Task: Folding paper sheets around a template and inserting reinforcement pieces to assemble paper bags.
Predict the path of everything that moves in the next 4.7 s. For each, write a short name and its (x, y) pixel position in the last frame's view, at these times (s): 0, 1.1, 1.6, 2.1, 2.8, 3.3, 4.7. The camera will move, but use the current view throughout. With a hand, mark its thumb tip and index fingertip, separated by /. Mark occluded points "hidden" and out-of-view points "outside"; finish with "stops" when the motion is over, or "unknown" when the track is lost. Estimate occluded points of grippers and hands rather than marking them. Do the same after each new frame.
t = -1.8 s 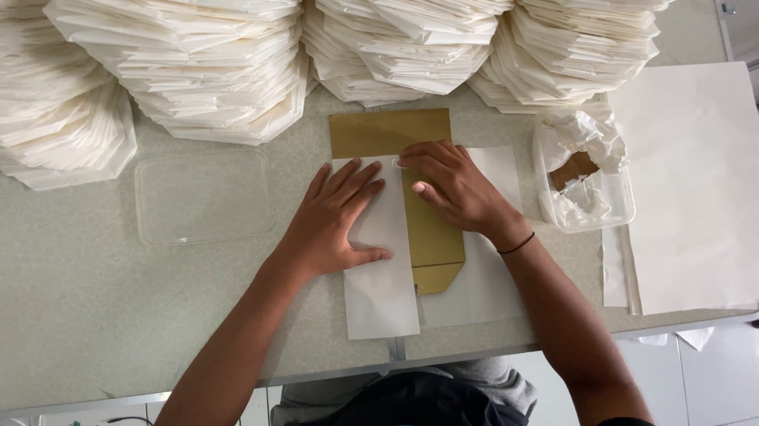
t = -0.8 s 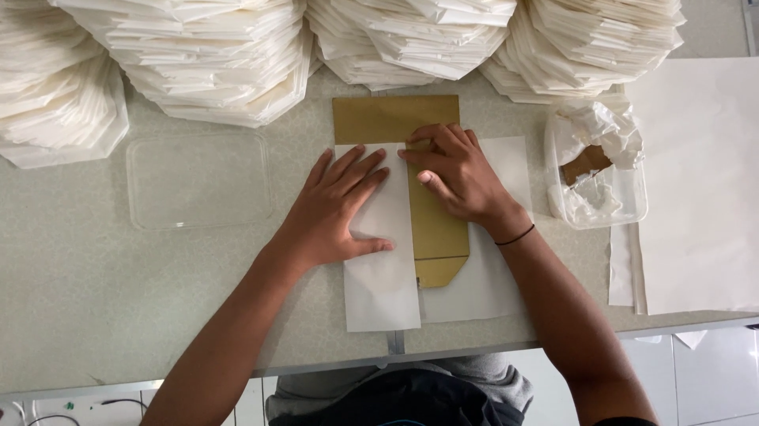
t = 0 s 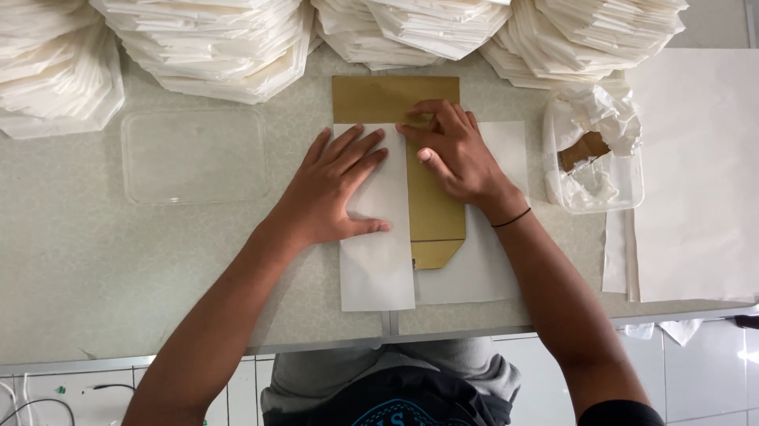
right hand: (422, 152)/(397, 135) (433, 156)/(403, 157) (419, 157)/(395, 126) (423, 153)/(399, 121) (421, 170)/(398, 162) (418, 179)/(406, 171) (417, 175)/(399, 151)

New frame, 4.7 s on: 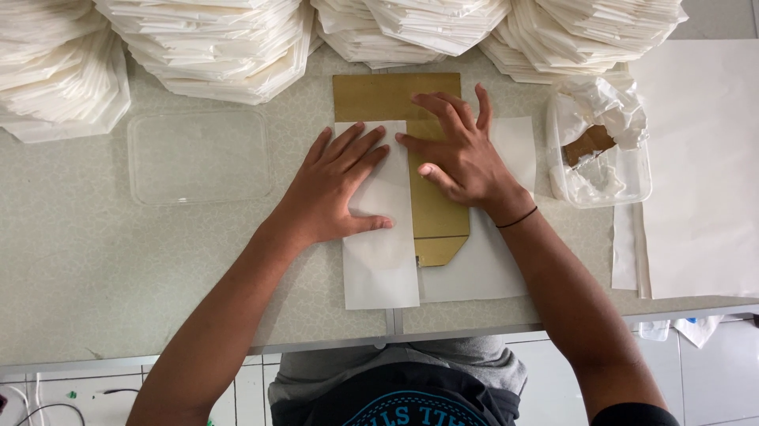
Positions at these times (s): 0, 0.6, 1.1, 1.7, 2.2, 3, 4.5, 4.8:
right hand: (417, 172)/(399, 150) (415, 183)/(402, 168) (414, 196)/(409, 148) (421, 189)/(398, 173) (424, 190)/(402, 183) (418, 198)/(398, 171) (431, 205)/(402, 188) (421, 209)/(401, 193)

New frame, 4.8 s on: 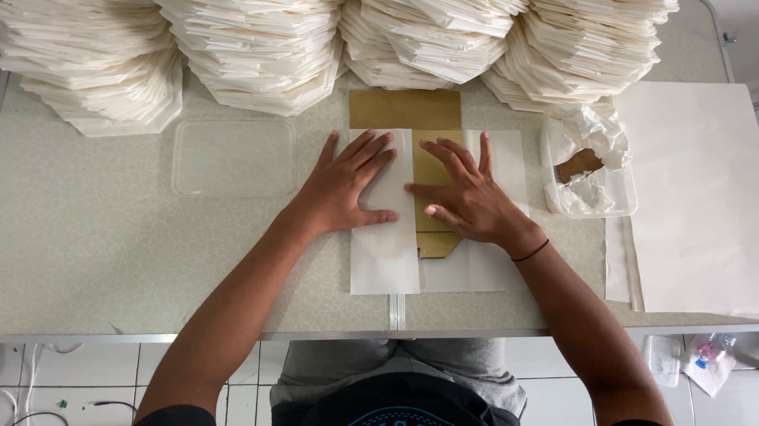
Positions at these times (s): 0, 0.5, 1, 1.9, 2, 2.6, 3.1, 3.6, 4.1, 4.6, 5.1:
right hand: (426, 210)/(408, 198) (436, 203)/(406, 191) (437, 210)/(408, 204) (423, 218)/(406, 189) (424, 217)/(406, 197) (431, 233)/(411, 226) (429, 235)/(410, 231) (427, 236)/(412, 229) (427, 236)/(412, 226) (425, 241)/(415, 229) (427, 246)/(416, 233)

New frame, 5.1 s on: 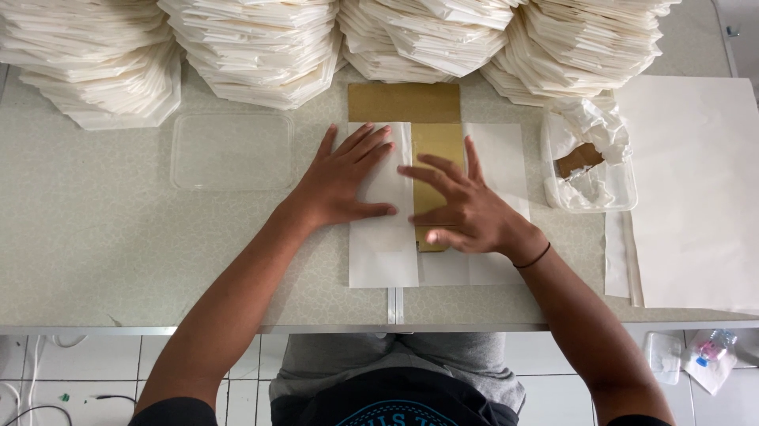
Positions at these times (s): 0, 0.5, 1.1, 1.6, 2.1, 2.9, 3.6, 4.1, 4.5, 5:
left hand: (399, 212)/(392, 150) (394, 209)/(390, 144) (396, 211)/(392, 144) (396, 210)/(393, 144) (396, 211)/(392, 145) (399, 232)/(392, 150) stops
right hand: (425, 240)/(415, 227) (597, 132)/(595, 151) (546, 191)/(552, 188) (546, 196)/(557, 171) (580, 147)/(581, 143) (423, 216)/(415, 183) (420, 222)/(411, 211) (423, 221)/(411, 213) (426, 227)/(412, 215) (428, 224)/(408, 207)

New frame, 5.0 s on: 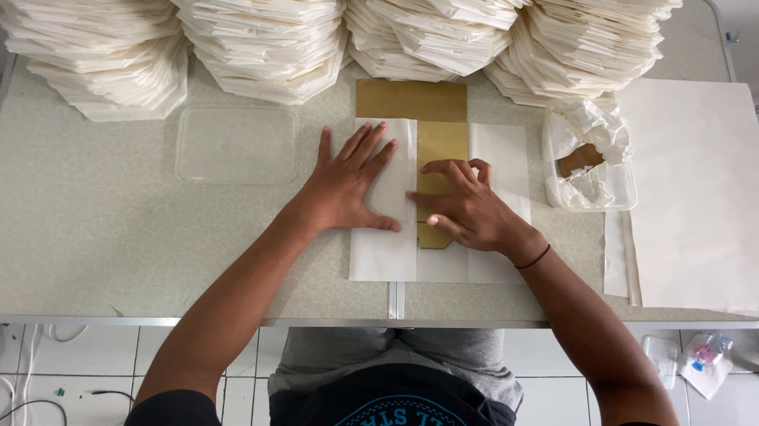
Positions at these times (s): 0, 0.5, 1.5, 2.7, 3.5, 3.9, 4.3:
right hand: (431, 220)/(410, 204) (427, 229)/(414, 222) (430, 231)/(415, 215) (423, 265)/(414, 244) (425, 244)/(414, 225) (428, 242)/(414, 228) (429, 250)/(416, 240)

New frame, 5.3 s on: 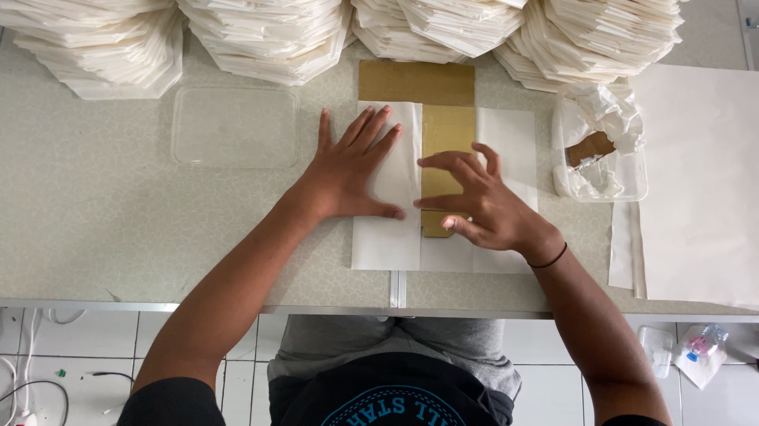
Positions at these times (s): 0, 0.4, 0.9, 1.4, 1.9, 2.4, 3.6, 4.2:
right hand: (441, 228)/(418, 213) (430, 234)/(420, 224) (430, 233)/(418, 220) (455, 249)/(444, 192) (408, 263)/(411, 217) (412, 261)/(411, 223) (392, 275)/(410, 226) (425, 233)/(410, 194)

